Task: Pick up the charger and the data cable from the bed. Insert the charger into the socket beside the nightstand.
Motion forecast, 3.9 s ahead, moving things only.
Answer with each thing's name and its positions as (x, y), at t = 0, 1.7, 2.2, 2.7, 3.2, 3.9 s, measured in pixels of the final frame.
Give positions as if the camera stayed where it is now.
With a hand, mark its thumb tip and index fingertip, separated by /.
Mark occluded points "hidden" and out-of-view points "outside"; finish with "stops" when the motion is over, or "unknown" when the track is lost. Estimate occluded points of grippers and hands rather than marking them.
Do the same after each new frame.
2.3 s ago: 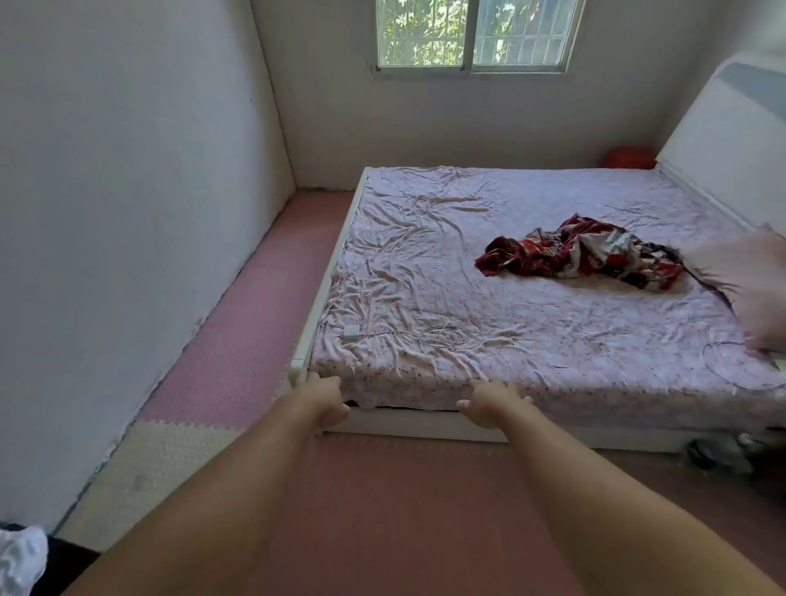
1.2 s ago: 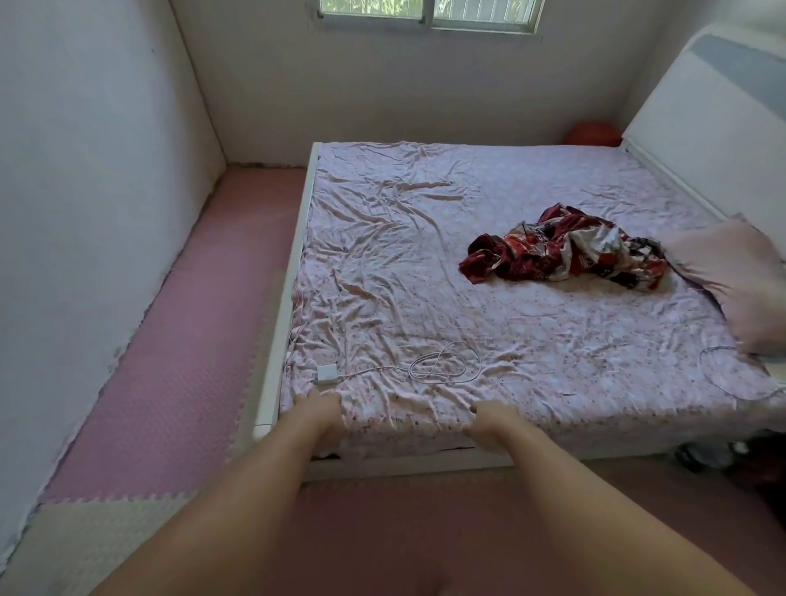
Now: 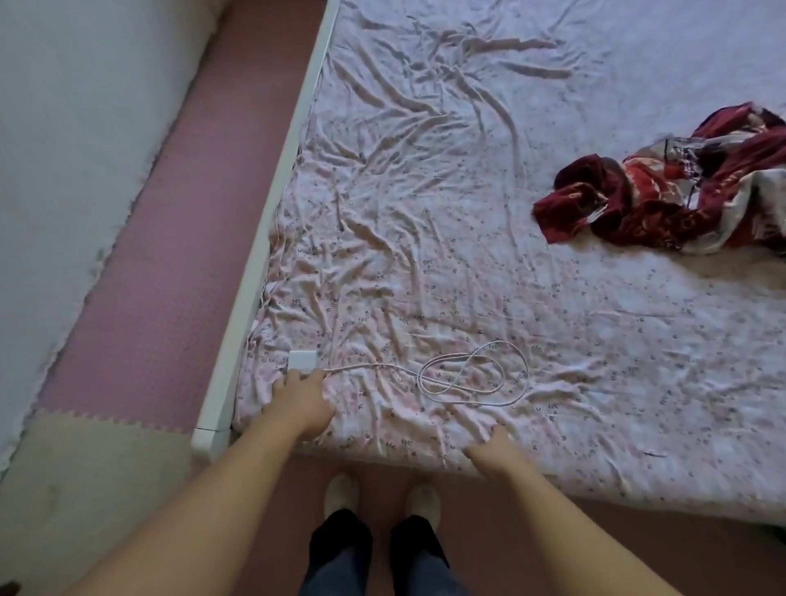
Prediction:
white charger adapter: (302, 362) (307, 353) (348, 343) (465, 377) outside hidden
white data cable: (464, 374) (451, 376) (446, 382) (613, 522) outside hidden
left hand: (328, 403)/(322, 372) (317, 352)/(311, 337) (348, 342)/(341, 323) (464, 406)/(472, 346) outside unknown
right hand: (469, 451)/(494, 423) (462, 366)/(462, 365) (453, 380)/(456, 372) (606, 508)/(615, 487) outside unknown

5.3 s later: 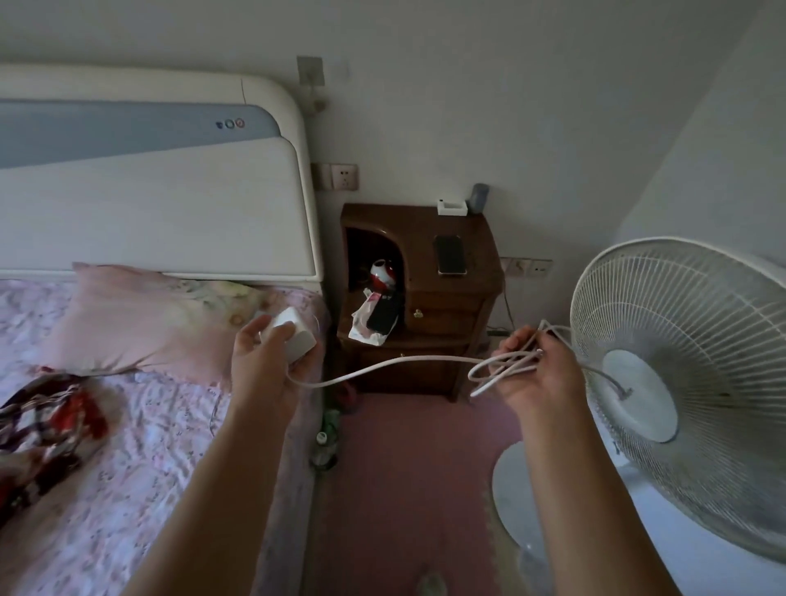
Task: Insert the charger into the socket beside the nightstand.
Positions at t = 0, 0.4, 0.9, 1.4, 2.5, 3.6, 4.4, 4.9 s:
white charger adapter: (290, 334) (325, 280) (330, 215) (341, 184) (363, 144) (346, 169) stops
white data cable: (506, 364) (505, 303) (466, 243) (456, 211) (439, 179) (405, 199) stops
left hand: (290, 324)/(275, 315) (321, 276)/(304, 270) (331, 218)/(319, 214) (343, 190)/(332, 187) (362, 158)/(358, 156) (345, 176)/(340, 171) stops
right hand: (525, 330)/(527, 328) (516, 274)/(517, 268) (477, 222)/(474, 215) (466, 192)/(462, 185) (440, 165)/(436, 159) (407, 185)/(402, 183) (404, 188)/(399, 186) (402, 190)/(396, 188)

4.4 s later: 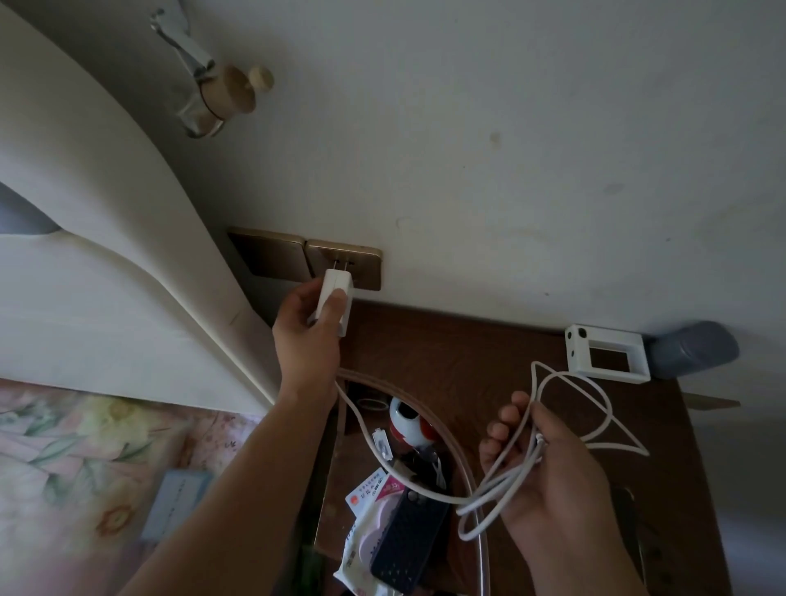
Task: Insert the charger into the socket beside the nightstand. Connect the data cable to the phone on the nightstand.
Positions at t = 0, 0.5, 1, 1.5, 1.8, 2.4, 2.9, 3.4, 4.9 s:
white charger adapter: (335, 299) (337, 297) (340, 292) (339, 284) (340, 283) (335, 281) (342, 292) stops
white data cable: (513, 473) (506, 472) (508, 472) (506, 465) (516, 471) (593, 528) outside outside outside
left hand: (337, 289)/(328, 276) (337, 289)/(325, 268) (341, 282)/(330, 265) (346, 269)/(334, 261) (346, 268)/(333, 262) (352, 283)/(327, 266) (367, 335)/(354, 296) (605, 505)/(629, 480) outside
right hand: (520, 397)/(506, 387) (513, 397)/(495, 389) (513, 396)/(497, 385) (514, 396)/(499, 386) (521, 403)/(502, 392) (598, 462)/(556, 437) (627, 584)/(588, 522) outside outside

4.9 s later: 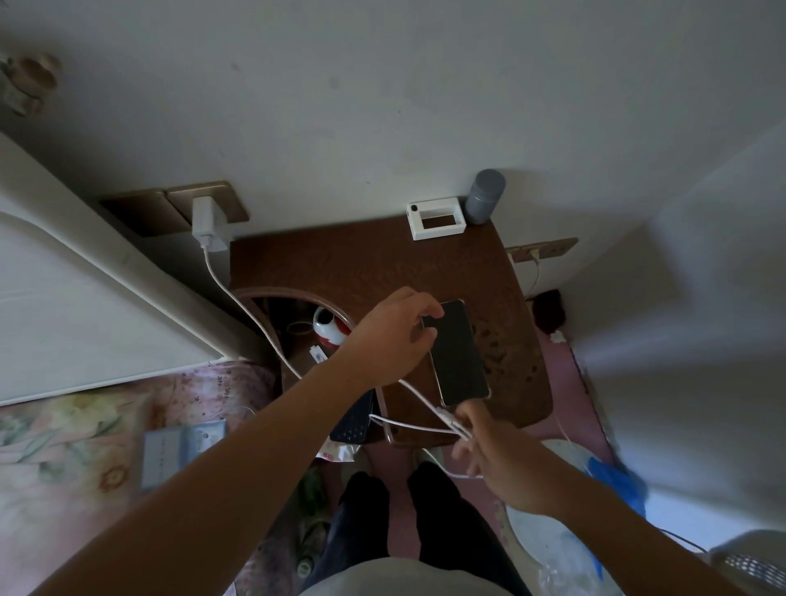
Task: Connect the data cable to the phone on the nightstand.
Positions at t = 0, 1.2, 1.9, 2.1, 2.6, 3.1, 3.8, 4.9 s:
white data cable: (411, 425) (389, 452) (429, 461) (418, 472) (428, 461) (422, 463) (426, 464) (431, 456)
left hand: (433, 326)/(444, 315) (432, 324)/(432, 295) stops
right hand: (463, 447)/(450, 422) (475, 421)/(477, 420) (462, 421)/(467, 420) (462, 419)/(469, 418) (464, 415)/(469, 416) stops

